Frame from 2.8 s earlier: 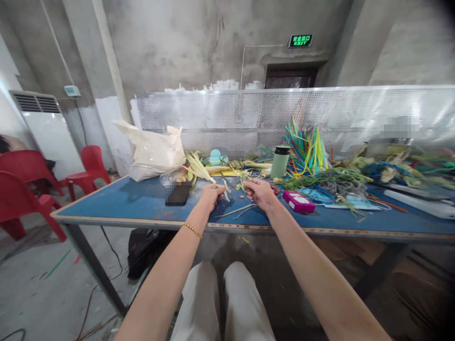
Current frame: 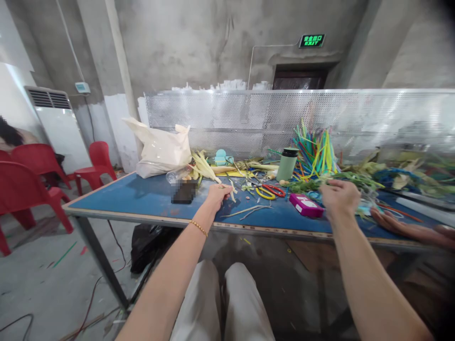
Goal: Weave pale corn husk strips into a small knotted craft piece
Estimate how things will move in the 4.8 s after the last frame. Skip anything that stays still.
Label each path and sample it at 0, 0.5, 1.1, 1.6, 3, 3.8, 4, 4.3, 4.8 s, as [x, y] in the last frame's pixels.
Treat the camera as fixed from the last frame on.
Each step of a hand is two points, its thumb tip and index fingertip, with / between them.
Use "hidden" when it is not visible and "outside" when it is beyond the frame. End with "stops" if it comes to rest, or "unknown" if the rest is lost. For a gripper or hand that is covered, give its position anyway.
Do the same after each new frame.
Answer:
small star-shaped woven husk piece: [323, 181] [246, 186] [249, 181] [247, 187] hidden hidden hidden hidden hidden
right hand: [326, 187]/[331, 188] [247, 187]/[246, 188] [254, 179]/[248, 179] [248, 191]/[249, 190] [298, 173]/[302, 176] [231, 184]/[236, 188] [230, 185]/[234, 188] stops

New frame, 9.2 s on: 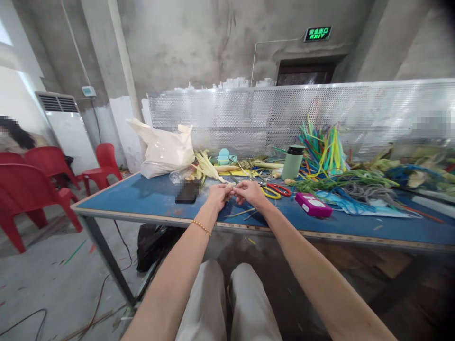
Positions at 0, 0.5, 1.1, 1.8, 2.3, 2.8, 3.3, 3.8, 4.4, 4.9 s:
right hand: [230, 189]/[235, 189] [231, 188]/[235, 190] [233, 188]/[236, 191] [234, 183]/[237, 189] [236, 183]/[240, 188] [236, 182]/[239, 188] [234, 183]/[236, 187] [235, 184]/[236, 184] [237, 181]/[238, 183] [236, 180]/[239, 182]

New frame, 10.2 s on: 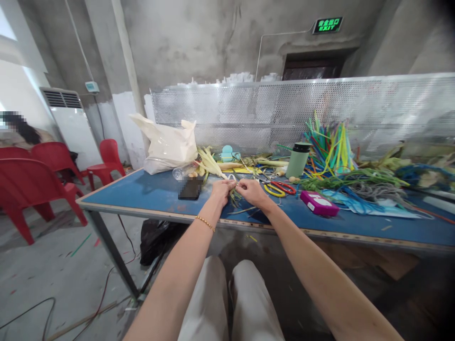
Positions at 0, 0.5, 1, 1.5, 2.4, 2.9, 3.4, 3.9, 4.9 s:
right hand: [238, 188]/[241, 193] [238, 189]/[242, 193] [242, 176]/[246, 187] [239, 179]/[242, 185] [241, 179]/[245, 185] [239, 181]/[239, 186] stops

